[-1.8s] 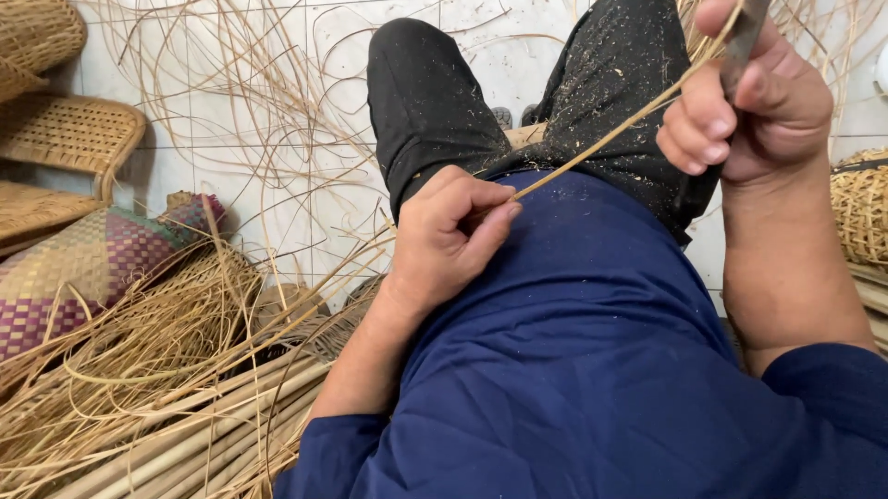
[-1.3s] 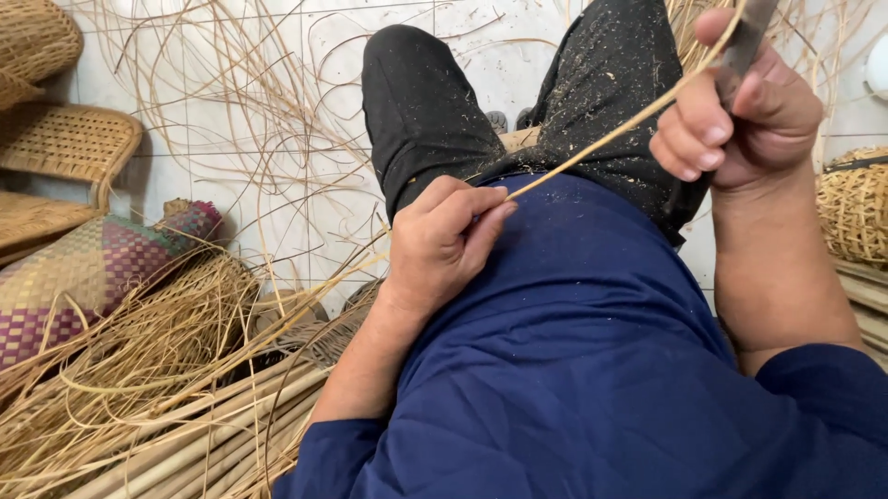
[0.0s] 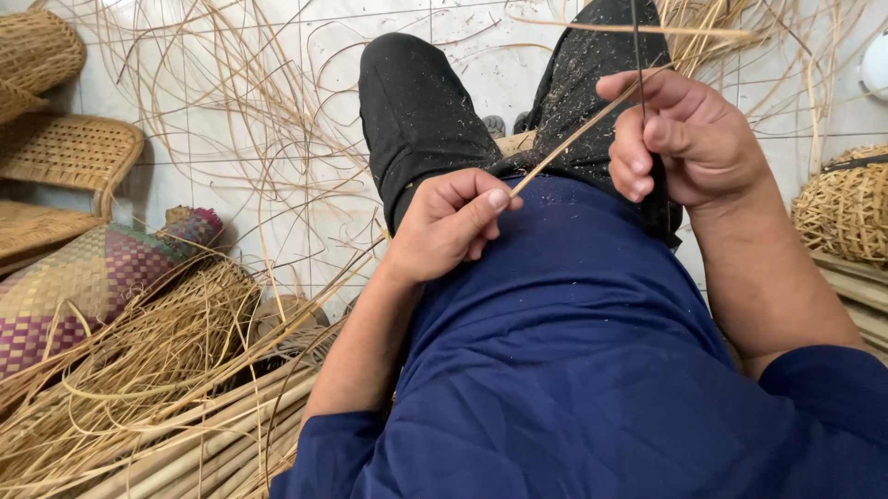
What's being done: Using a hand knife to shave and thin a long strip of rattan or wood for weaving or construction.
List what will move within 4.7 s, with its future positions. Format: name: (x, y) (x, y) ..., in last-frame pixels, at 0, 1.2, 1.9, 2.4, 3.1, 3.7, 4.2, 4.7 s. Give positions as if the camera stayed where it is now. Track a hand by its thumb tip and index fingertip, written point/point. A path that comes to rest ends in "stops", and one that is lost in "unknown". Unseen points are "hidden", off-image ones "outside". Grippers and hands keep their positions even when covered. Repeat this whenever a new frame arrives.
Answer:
steel knife with black handle: (644, 111) (659, 112) (675, 104) (639, 120) (586, 154) (569, 102) (520, 138) (514, 144)
long thin rattan strip: (555, 152) (556, 150) (562, 141) (556, 136) (553, 145) (539, 143) (545, 119) (544, 121)
left hand: (503, 191)/(514, 207) (515, 194)/(514, 184) (512, 192)/(514, 192) (508, 181)/(506, 187) (512, 182)/(512, 177) (512, 194)/(514, 168) (536, 151)/(542, 161) (539, 155)/(543, 156)
right hand: (650, 133)/(604, 89) (646, 109)/(613, 48) (655, 63)/(627, 31) (633, 119)/(590, 73) (569, 170)/(543, 116) (585, 136)/(565, 82) (549, 174)/(524, 107) (539, 175)/(505, 111)

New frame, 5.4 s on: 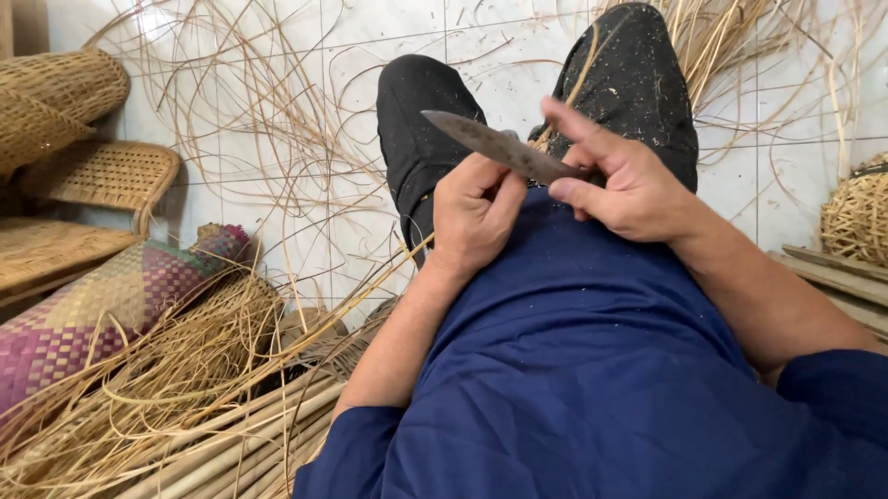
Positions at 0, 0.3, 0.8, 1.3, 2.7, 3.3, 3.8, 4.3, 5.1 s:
steel knife with black handle: (524, 159) (530, 145) (561, 133) (579, 142) (517, 147) (509, 150) (516, 147) (521, 161) (566, 149)
long thin rattan strip: (547, 132) (566, 121) (553, 149) (547, 144) (553, 128) (542, 132) (549, 136) (559, 135) (562, 153)
left hand: (517, 169)/(532, 167) (523, 172)/(532, 162) (545, 175)/(548, 151) (507, 177)/(513, 177) (529, 167)/(530, 177) (524, 173)/(514, 177) (521, 168)/(535, 178) (536, 174)/(556, 142) (529, 187)/(551, 157)
right hand: (557, 189)/(546, 101) (560, 170)/(542, 125) (581, 165)/(558, 113) (579, 175)/(554, 123) (542, 176)/(520, 120) (539, 179)/(521, 132) (547, 176)/(550, 140) (560, 191)/(545, 161) (583, 176)/(549, 139)

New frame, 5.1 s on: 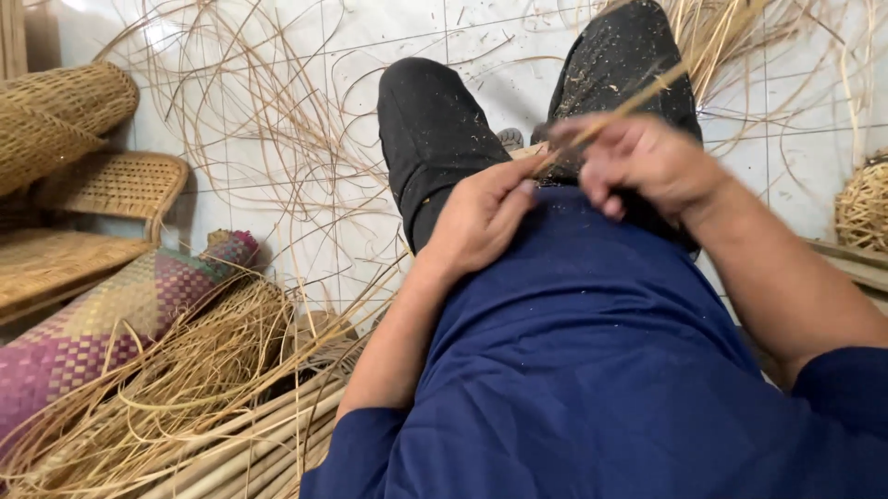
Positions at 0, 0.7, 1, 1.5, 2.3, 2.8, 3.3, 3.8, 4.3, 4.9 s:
steel knife with black handle: (566, 147) (568, 131) (704, 110) (586, 142) (536, 163) (536, 163) (650, 87) (523, 164) (511, 174) (503, 170)
long thin rattan strip: (562, 151) (548, 152) (539, 131) (542, 144) (548, 142) (544, 142) (542, 132) (536, 131) (538, 137) (534, 138)
left hand: (530, 186)/(552, 156) (510, 181)/(529, 175) (487, 188)/(503, 184) (508, 179)/(526, 173) (516, 179)/(526, 174) (510, 186)/(520, 165) (502, 182)/(512, 159) (502, 175)/(514, 166) (508, 175)/(518, 188) (504, 180)/(518, 183)
right hand: (584, 174)/(549, 137) (597, 156)/(567, 118) (694, 67)/(675, 24) (582, 174)/(550, 112) (558, 199)/(516, 147) (564, 198)/(522, 151) (640, 77)/(620, 3) (552, 197)/(514, 145) (549, 207)/(513, 149) (544, 195)/(514, 131)

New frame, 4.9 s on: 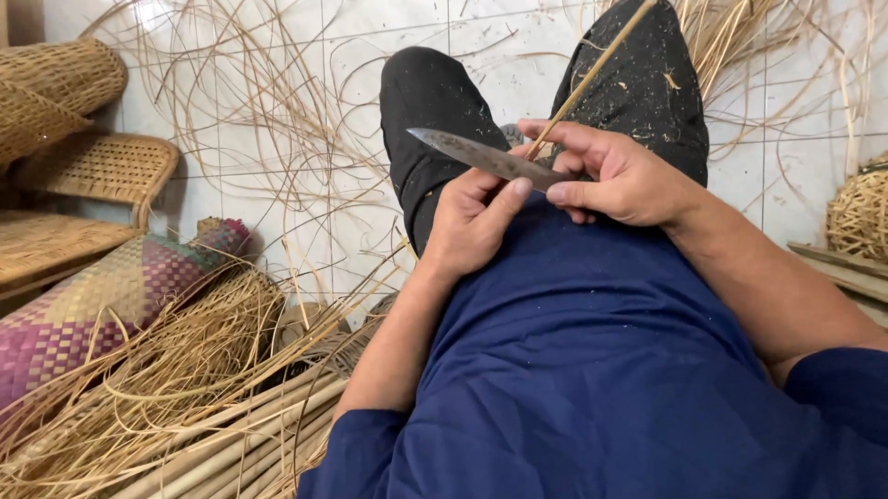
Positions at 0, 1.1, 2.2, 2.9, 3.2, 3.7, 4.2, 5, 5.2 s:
steel knife with black handle: (511, 166) (634, 97) (520, 172) (532, 148) (521, 155) (569, 114) (534, 135) (510, 162) (508, 156)
left hand: (513, 176)/(527, 179) (505, 179)/(517, 175) (506, 183)/(524, 159) (520, 182)/(532, 163) (540, 178)/(543, 179) (516, 178)/(518, 171) (513, 177)/(521, 158) (531, 171)/(527, 184) (526, 169)/(523, 188)
right hand: (552, 193)/(523, 127) (620, 95)/(586, 48) (553, 201)/(511, 160) (563, 180)/(531, 125) (552, 184)/(521, 139) (580, 145)/(559, 102) (561, 166)/(538, 111) (546, 187)/(522, 133) (542, 182)/(523, 148)

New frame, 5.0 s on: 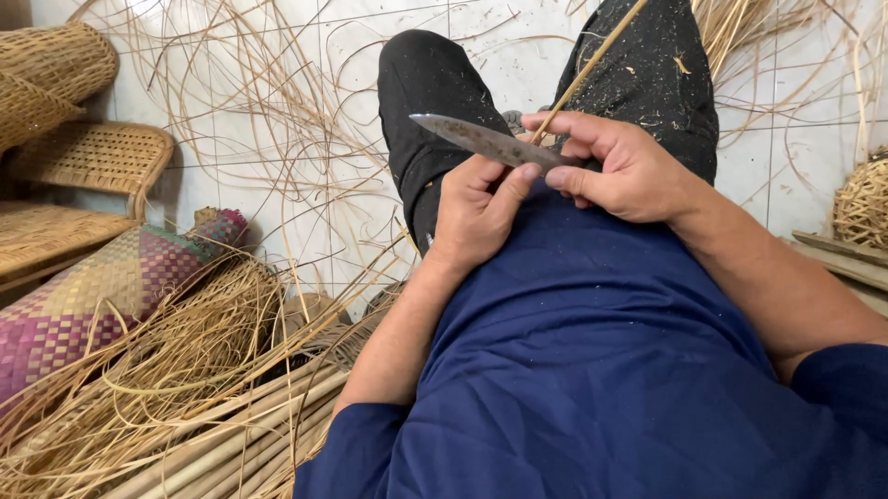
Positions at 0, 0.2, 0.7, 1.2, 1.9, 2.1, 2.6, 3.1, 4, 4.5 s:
steel knife with black handle: (513, 151) (512, 145) (520, 143) (612, 112) (587, 93) (575, 127) (526, 131) (520, 132) (560, 107) (695, 18)
left hand: (535, 161)/(531, 174) (531, 159)/(527, 179) (526, 162)/(526, 167) (516, 168)/(523, 168) (525, 173)/(531, 173) (523, 174)/(529, 177) (547, 146)/(554, 156) (536, 154)/(532, 168) (527, 161)/(540, 135) (527, 168)/(538, 149)
right hand: (550, 178)/(526, 121) (546, 173)/(527, 137) (551, 171)/(525, 129) (594, 121)/(569, 72) (602, 124)/(569, 72) (580, 153)/(547, 108) (561, 164)/(531, 110) (553, 161)/(537, 100) (555, 143)/(569, 128) (648, 13)/(646, 38)

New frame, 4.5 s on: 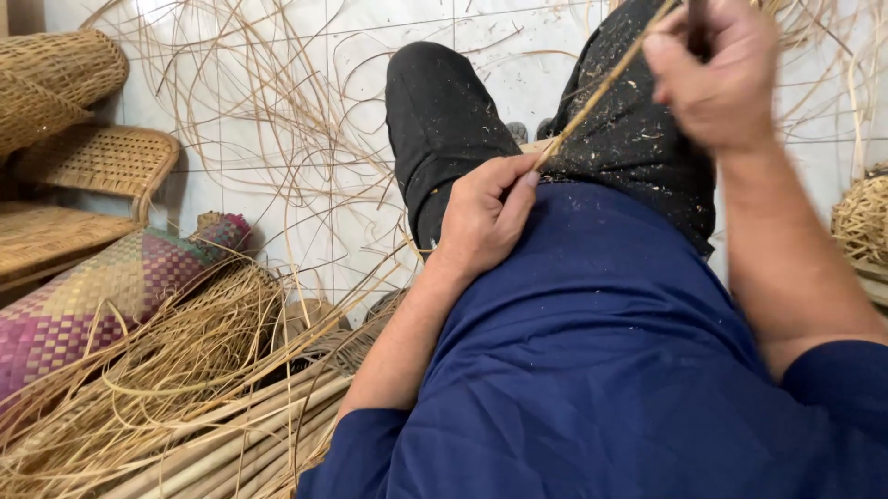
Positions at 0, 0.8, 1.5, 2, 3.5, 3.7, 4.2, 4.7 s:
steel knife with black handle: (697, 35) (652, 108) (584, 136) (570, 135) (523, 148) (515, 137) (613, 96) (665, 69)
long thin rattan strip: (563, 136) (569, 135) (563, 137) (559, 140) (548, 123) (545, 121) (550, 121) (560, 129)
left hand: (533, 176)/(544, 157) (535, 174)/(539, 183) (536, 170)/(536, 183) (538, 167)/(546, 168) (550, 154)/(547, 176) (539, 157)/(532, 175) (525, 160)/(539, 142) (523, 163)/(531, 166)
right hand: (651, 29)/(649, 53) (631, 116)/(608, 81) (590, 169)/(558, 107) (587, 161)/(562, 118) (554, 175)/(529, 112) (548, 168)/(526, 112) (609, 113)/(585, 66) (657, 59)/(648, 11)

